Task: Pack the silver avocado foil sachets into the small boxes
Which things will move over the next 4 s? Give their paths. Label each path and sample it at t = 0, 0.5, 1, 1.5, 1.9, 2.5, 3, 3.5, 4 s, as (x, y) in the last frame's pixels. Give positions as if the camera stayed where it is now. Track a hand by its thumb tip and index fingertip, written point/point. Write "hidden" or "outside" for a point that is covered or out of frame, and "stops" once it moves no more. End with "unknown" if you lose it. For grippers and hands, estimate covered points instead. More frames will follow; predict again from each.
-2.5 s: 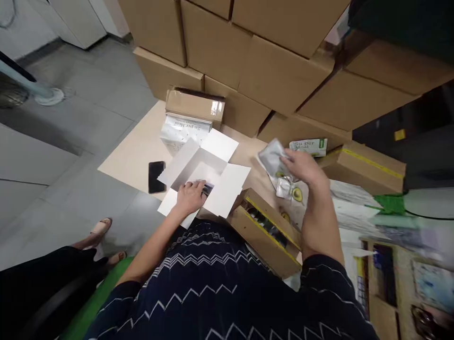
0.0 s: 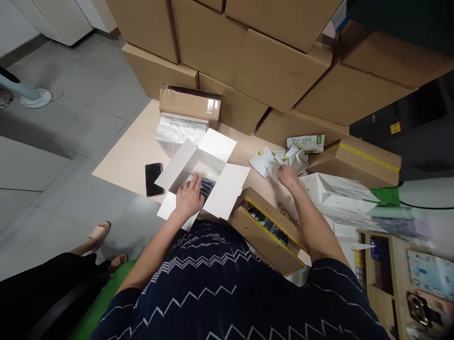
silver avocado foil sachet: (274, 172) (249, 180) (249, 181) (217, 149) (204, 174) hidden hidden hidden hidden
silver avocado foil sachet: (261, 162) (261, 162) (261, 162) (261, 162) (261, 162) (261, 162) (259, 155) (254, 113) (200, 168)
right hand: (277, 170)/(275, 171) (244, 173)/(246, 167) (245, 171)/(247, 169) (224, 146)/(220, 143) (209, 177)/(206, 174) (234, 141)/(233, 142) (253, 161)/(252, 161) (284, 120)/(279, 119) (216, 167)/(213, 165)

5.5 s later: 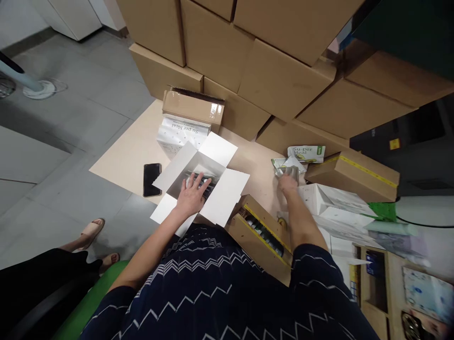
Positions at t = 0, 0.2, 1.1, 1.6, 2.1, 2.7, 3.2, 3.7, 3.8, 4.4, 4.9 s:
silver avocado foil sachet: (291, 170) (288, 153) hidden hidden hidden hidden hidden hidden hidden hidden hidden
silver avocado foil sachet: hidden (286, 174) (286, 174) (290, 164) (284, 165) (209, 163) (198, 169) (203, 169) (203, 169) hidden hidden
left hand: (199, 196)/(209, 180) (199, 196)/(209, 180) (199, 196)/(204, 173) (200, 193)/(206, 174) (200, 194)/(207, 175) (200, 195)/(207, 177) (200, 196)/(207, 176) (198, 195)/(204, 171) (198, 195)/(205, 172) stops
right hand: (283, 177)/(284, 175) (291, 158)/(289, 159) (204, 174)/(203, 175) (273, 159)/(284, 154) (284, 171)/(283, 169) (222, 156)/(216, 159) (207, 175)/(206, 172) (205, 178)/(204, 181) (208, 178)/(208, 182) (298, 151)/(296, 148) (287, 151)/(288, 152)

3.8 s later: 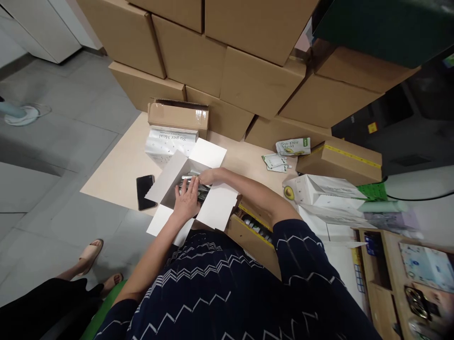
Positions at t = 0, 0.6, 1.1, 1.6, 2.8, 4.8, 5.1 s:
silver avocado foil sachet: (293, 146) (294, 144) (297, 146) (263, 126) (195, 182) hidden hidden
silver avocado foil sachet: (274, 161) (274, 161) (274, 161) (274, 161) (274, 161) (240, 186) (252, 151)
right hand: (201, 183)/(203, 187) (285, 146)/(284, 143) (276, 147)/(277, 148) (281, 128)/(279, 130) (202, 182)/(194, 184) (237, 181)/(239, 178) (256, 149)/(259, 149)

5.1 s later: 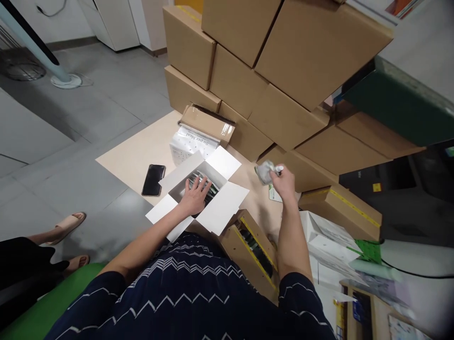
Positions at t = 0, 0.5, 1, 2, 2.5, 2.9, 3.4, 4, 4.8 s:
silver avocado foil sachet: (267, 172) (212, 176) (211, 176) hidden hidden hidden hidden hidden hidden
silver avocado foil sachet: (275, 194) (275, 194) (275, 194) (252, 196) (256, 185) (225, 160) (207, 171) (207, 175) hidden
left hand: (202, 200)/(210, 182) (202, 200)/(211, 182) (201, 200)/(211, 182) (202, 199)/(213, 181) (203, 200)/(210, 184) (213, 186)/(216, 174) (212, 188)/(214, 179) (198, 201)/(202, 191) (183, 204)/(170, 191)
right hand: (271, 171)/(273, 172) (217, 177)/(216, 173) (215, 178)/(213, 180) (256, 193)/(265, 190) (260, 181)/(263, 180) (234, 158)/(230, 153) (214, 174)/(214, 173) (212, 174)/(212, 174) (216, 181)/(218, 170)

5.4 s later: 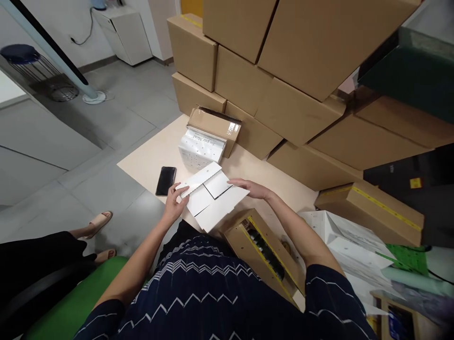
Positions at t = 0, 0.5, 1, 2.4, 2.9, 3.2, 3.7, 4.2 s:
white Super Meal box with open flaps: (211, 195) (202, 188) (205, 189) (224, 166) (191, 196) stops
brown carton with yellow tape: (264, 253) (264, 253) (264, 253) (264, 253) (264, 253) (264, 253) (263, 248) (290, 198)
left hand: (187, 195)/(187, 188) (188, 203)/(178, 183) (197, 209)/(189, 189) unknown
right hand: (234, 190)/(227, 183) (218, 178)/(220, 174) (223, 193)/(221, 187) (245, 197)/(246, 183) (245, 194)/(239, 183) (328, 308)/(329, 308) (263, 279)/(269, 267) (319, 177)/(319, 180)

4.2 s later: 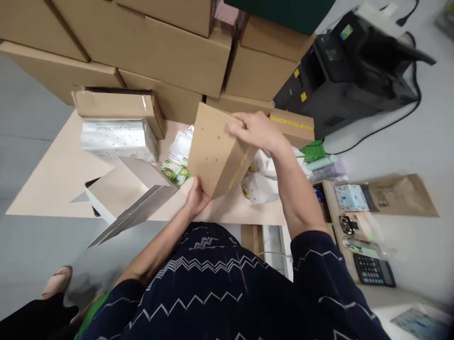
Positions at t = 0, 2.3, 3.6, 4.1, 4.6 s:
brown carton with yellow tape: (220, 151) (201, 189) stops
white avocado-print box: (261, 187) (294, 140) (304, 206) (275, 201) (275, 201)
white avocado-print box: (265, 162) (265, 162) (265, 162) (265, 162) (284, 154)
left hand: (198, 173)/(211, 172) (289, 184)/(287, 176) (276, 215)/(274, 192) (254, 178)/(251, 172) unknown
right hand: (219, 119)/(227, 123) (338, 146)/(335, 126) unknown

